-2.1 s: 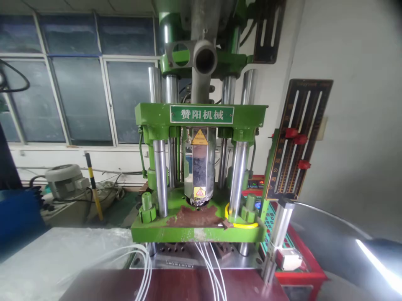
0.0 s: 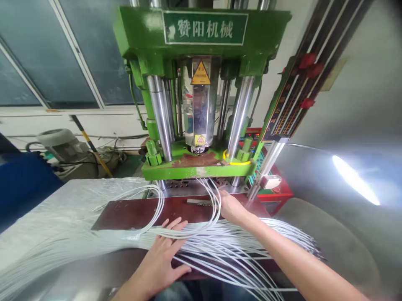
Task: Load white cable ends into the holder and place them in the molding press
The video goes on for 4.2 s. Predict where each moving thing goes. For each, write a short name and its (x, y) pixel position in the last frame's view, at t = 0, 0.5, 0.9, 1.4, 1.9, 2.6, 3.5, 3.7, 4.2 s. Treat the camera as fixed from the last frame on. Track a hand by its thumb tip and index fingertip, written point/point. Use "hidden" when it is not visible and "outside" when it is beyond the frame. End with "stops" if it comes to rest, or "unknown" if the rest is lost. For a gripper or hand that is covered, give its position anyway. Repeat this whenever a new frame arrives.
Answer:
large bundle of white cables: (195, 244) (208, 238) (203, 240) (202, 239) (198, 237) (196, 236) (191, 237) (190, 235) (190, 233)
white cables with bare metal plugs: hidden (209, 264) (199, 272) (194, 274) (191, 268) stops
left hand: (185, 263)/(192, 236) (180, 262)/(189, 254) (176, 275)/(180, 271) (168, 264)/(179, 257) (174, 241)/(178, 217) (174, 247)/(180, 231) (174, 248)/(176, 243) (173, 244)/(177, 247) (174, 243)/(173, 241)

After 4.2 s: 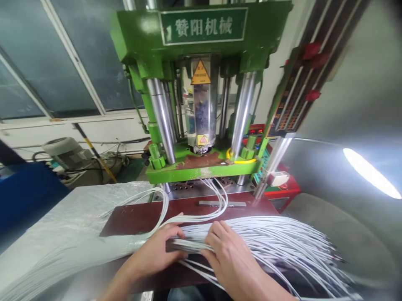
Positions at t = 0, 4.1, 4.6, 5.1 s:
large bundle of white cables: (198, 237) (218, 225) (199, 234) (199, 234)
white cables with bare metal plugs: (201, 271) hidden hidden (243, 258)
right hand: (203, 248)/(207, 253) (282, 252)/(278, 205) (254, 257)/(236, 254) (226, 206)/(224, 201)

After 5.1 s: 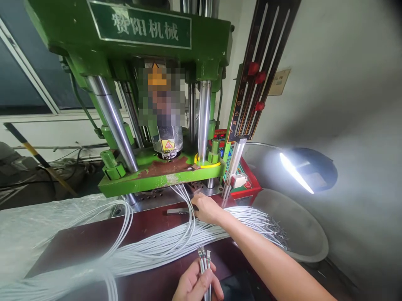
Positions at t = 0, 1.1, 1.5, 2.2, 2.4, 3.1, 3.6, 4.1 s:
metal cable holder bar: (187, 211) (216, 245) (214, 247) (211, 251) (210, 253) stops
white cables with bare metal plugs: (205, 268) (214, 272) (213, 271) (203, 276) (204, 276) (203, 279) (208, 284) (211, 284)
left hand: (212, 267)/(215, 270) (230, 274)/(226, 289) (227, 272)/(226, 282) (214, 271)/(213, 281) (212, 271)/(214, 281) (213, 270)/(213, 287) (210, 275)/(210, 280) (206, 272)/(209, 277)
right hand: (195, 212)/(194, 208) (223, 250)/(210, 236) (220, 252)/(209, 239) (217, 253)/(207, 242) (216, 254)/(206, 243) (212, 258)/(202, 247) (214, 258)/(203, 251) (216, 258)/(204, 249)

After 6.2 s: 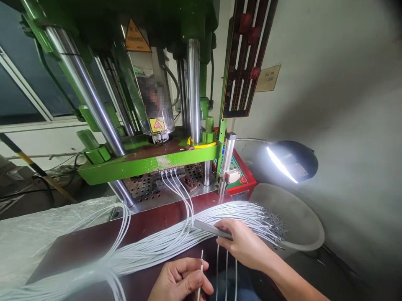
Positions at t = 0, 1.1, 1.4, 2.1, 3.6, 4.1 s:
metal cable holder bar: (215, 230) (204, 235) (204, 229) (202, 194) (194, 204) (194, 204)
white cables with bare metal plugs: (220, 269) (212, 266) (211, 261) (213, 220) (201, 216) (201, 216)
white cables with molded plugs: (183, 194) (183, 194) (183, 194) (183, 194) (167, 190) (163, 193)
right hand: (220, 240)/(216, 234) (210, 249)/(195, 230) (209, 243)/(194, 229) (213, 199)/(203, 198) unknown

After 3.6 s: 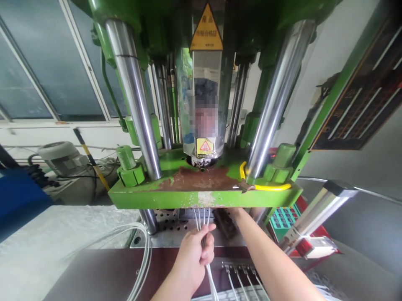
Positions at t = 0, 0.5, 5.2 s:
white cables with molded plugs: (203, 236) (207, 265) hidden
metal cable holder bar: hidden (199, 216) (198, 240)
left hand: (207, 228)/(213, 227) (211, 257)/(223, 260) unknown

